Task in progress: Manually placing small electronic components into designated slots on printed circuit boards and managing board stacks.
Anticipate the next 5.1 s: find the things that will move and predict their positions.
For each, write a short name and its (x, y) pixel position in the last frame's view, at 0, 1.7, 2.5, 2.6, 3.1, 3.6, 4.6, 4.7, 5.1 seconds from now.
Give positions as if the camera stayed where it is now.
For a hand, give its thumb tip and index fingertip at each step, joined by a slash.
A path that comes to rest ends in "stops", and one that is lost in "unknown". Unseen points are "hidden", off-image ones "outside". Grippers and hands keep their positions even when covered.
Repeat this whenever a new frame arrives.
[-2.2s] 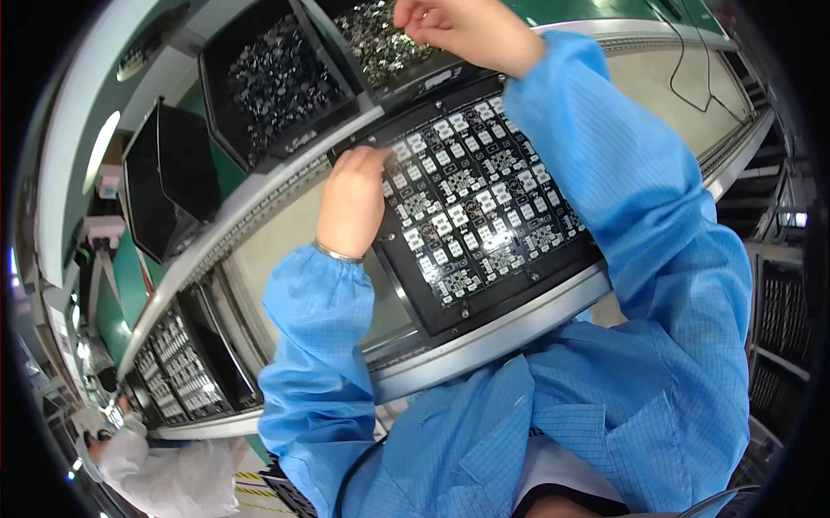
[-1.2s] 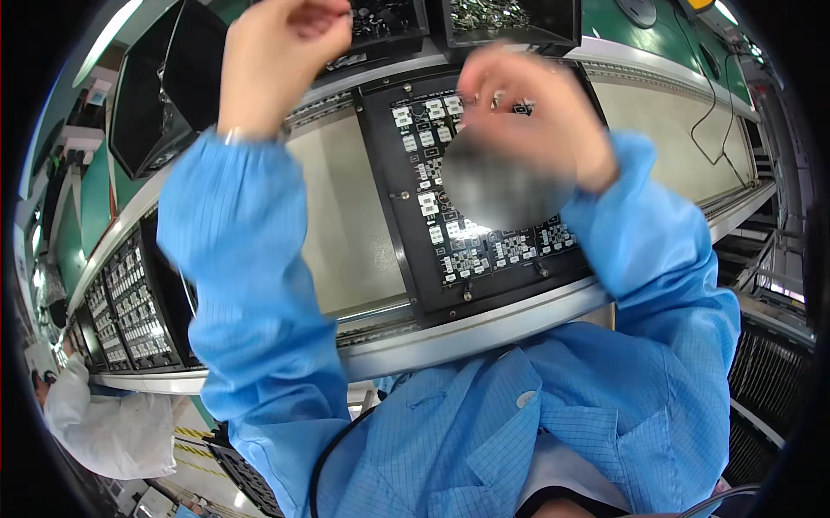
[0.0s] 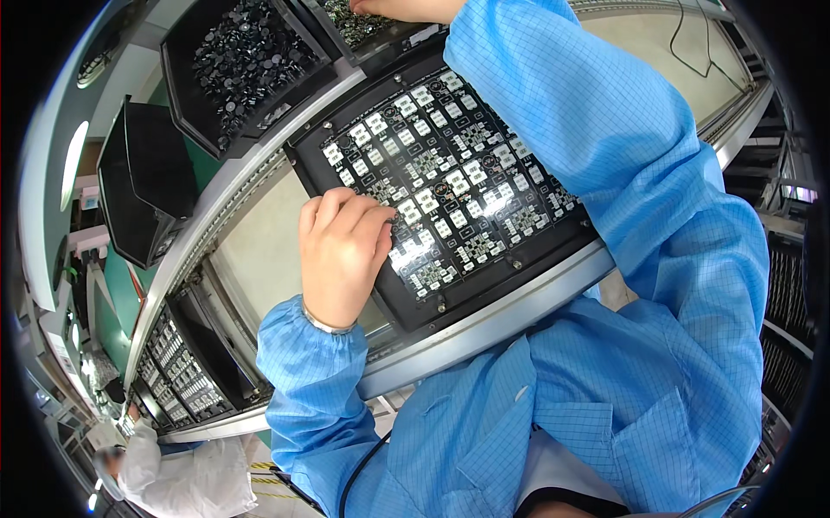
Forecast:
small black round component: hidden (295, 50) (376, 112) (379, 112) (384, 111) hidden hidden hidden hidden
small black round component: hidden hidden hidden hidden hidden hidden (314, 58) (375, 95) (435, 188)
left hand: (381, 231)/(388, 214) (285, 58)/(280, 53) (369, 121)/(374, 104) (372, 120)/(377, 102) (377, 116)/(384, 106) (307, 72)/(324, 52) (308, 63)/(317, 41) (355, 109)/(364, 86) (425, 199)/(436, 180)
right hand: (368, 5)/(365, 4) outside outside outside outside (425, 71)/(409, 55) outside outside outside

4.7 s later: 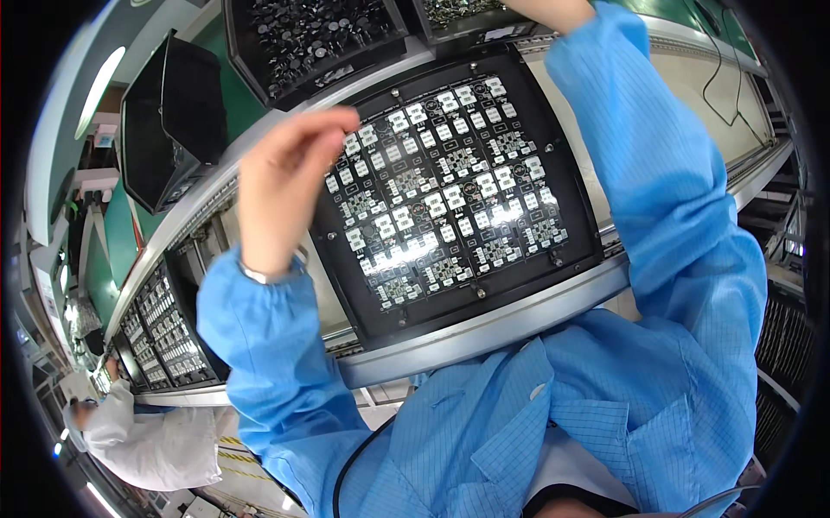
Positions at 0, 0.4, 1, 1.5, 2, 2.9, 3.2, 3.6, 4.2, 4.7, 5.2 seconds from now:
small black round component: (349, 131) (400, 220) (396, 214) hidden hidden hidden hidden hidden hidden hidden hidden
small black round component: hidden hidden hidden hidden hidden hidden hidden hidden (380, 49) (387, 114) (391, 112)
left hand: (330, 143)/(340, 121) (390, 229)/(401, 213) (387, 224)/(404, 186) (383, 226)/(409, 191) (384, 230)/(413, 200) (327, 40)/(337, 25) (343, 34)/(346, 26) (335, 36)/(344, 27) (367, 52)/(376, 38) (378, 124)/(387, 102) (381, 119)/(395, 99)
right hand: outside (446, 13)/(439, 10) outside unknown

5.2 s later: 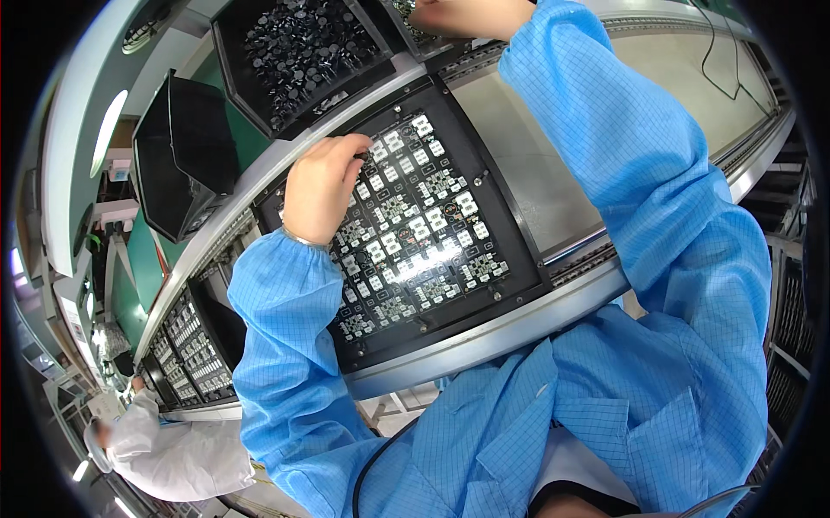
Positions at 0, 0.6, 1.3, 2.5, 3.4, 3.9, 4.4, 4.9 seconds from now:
small black round component: hidden hidden hidden hidden hidden (362, 231) (388, 242) (385, 244)
left hand: (356, 162)/(365, 143) (348, 153)/(356, 140) (327, 48)/(328, 51) (390, 13)/(391, 4) (388, 227)/(384, 212) (365, 243)/(355, 216) (384, 254)/(385, 214) (379, 256)/(383, 224)
right hand: (447, 19)/(431, 21) outside (429, 223)/(406, 205) outside outside (468, 116)/(460, 112) (481, 156)/(473, 153) (484, 158)/(477, 156)

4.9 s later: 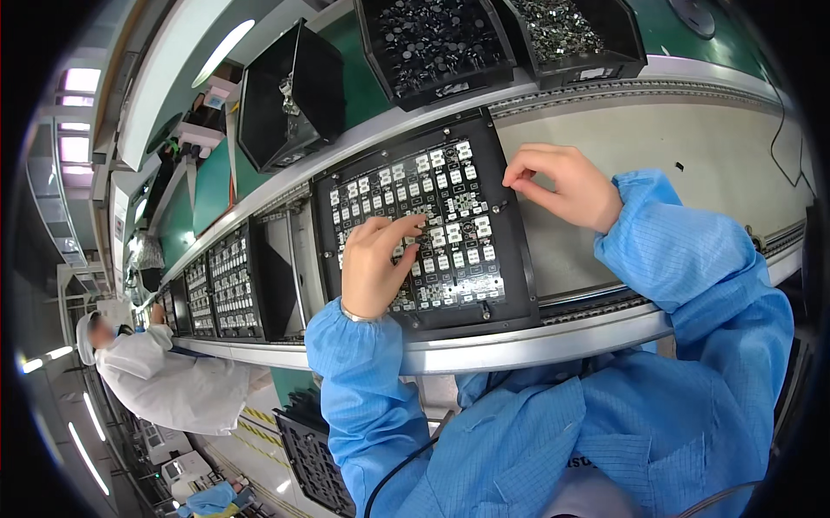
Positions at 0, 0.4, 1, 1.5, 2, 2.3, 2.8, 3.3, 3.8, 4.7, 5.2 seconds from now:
small black round component: hidden hidden hidden hidden hidden hidden (335, 86) (358, 142) (442, 153) (451, 155) hidden
left hand: (410, 247)/(420, 220) (408, 247)/(416, 224) (418, 241)/(422, 234) (392, 248)/(419, 231) (353, 86)/(357, 80) (335, 98)/(333, 94) (334, 91)/(328, 89) (353, 147)/(353, 133) (438, 160)/(441, 142) (444, 158)/(449, 149) (445, 160)/(454, 153)
right hand: (519, 186)/(513, 183) (523, 189)/(518, 185) (532, 192)/(525, 189) (521, 284)/(514, 281) (530, 280)/(526, 278) (493, 234)/(491, 235) (467, 153)/(462, 147) (467, 161)/(459, 150) (438, 73)/(436, 73) (446, 73)/(433, 71) (450, 69)/(437, 69)

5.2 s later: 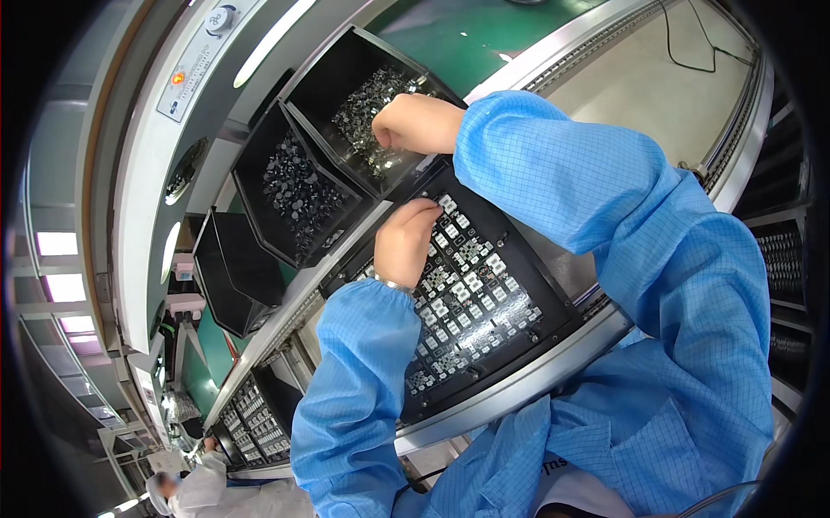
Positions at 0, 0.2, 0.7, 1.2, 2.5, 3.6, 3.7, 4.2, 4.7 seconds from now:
small black round component: hidden hidden hidden hidden (325, 198) (329, 171) (342, 194) (448, 275) (462, 277)
left hand: (432, 219)/(437, 210) (434, 220)/(442, 208) (315, 188)/(309, 169) (330, 196)/(328, 188) (319, 205)/(322, 190) (321, 178)/(322, 169) (329, 203)/(333, 190) (439, 286)/(442, 269) (459, 286)/(460, 269)
right hand: (398, 136)/(388, 142) (396, 134)/(386, 135) (482, 256)/(467, 242) (497, 268)/(479, 264) (507, 224)/(496, 218) (519, 217)/(510, 215) (519, 217)/(510, 215) unknown

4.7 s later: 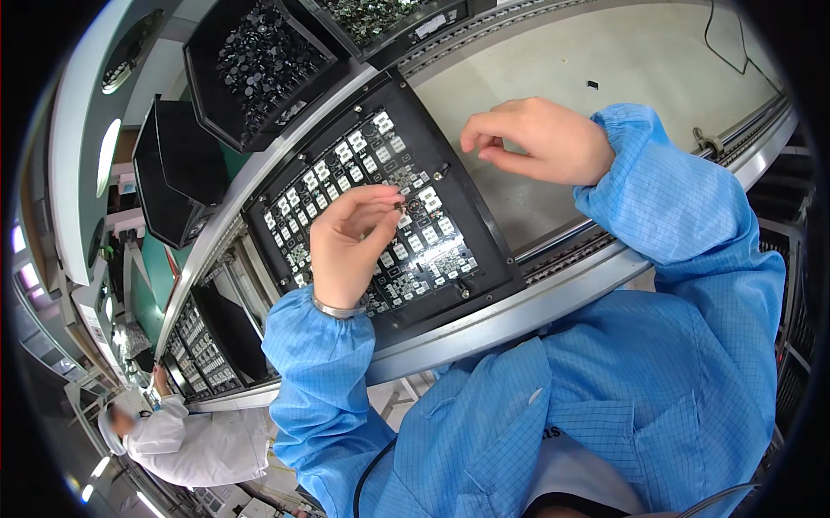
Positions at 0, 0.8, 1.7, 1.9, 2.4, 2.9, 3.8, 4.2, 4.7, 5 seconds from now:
handful of silver USB connectors: hidden hidden hidden hidden hidden hidden (146, 223) (231, 279) (287, 308) (288, 304)
left hand: (395, 216)/(398, 197) (401, 216)/(406, 196) (347, 223)/(364, 181) (204, 203)/(198, 180) (171, 173)/(160, 164) (177, 183)/(164, 179) (133, 219)/(133, 217) (206, 269)/(218, 266) (272, 283)/(290, 286) (291, 294)/(289, 291)
right hand: (491, 154)/(477, 147) (500, 160)/(482, 150) (509, 248)/(492, 235) (511, 255)/(502, 240) (513, 194)/(531, 207) (521, 177)/(538, 201) (508, 184)/(527, 202) (430, 176)/(437, 174) (297, 304)/(282, 299) (300, 313)/(285, 301)

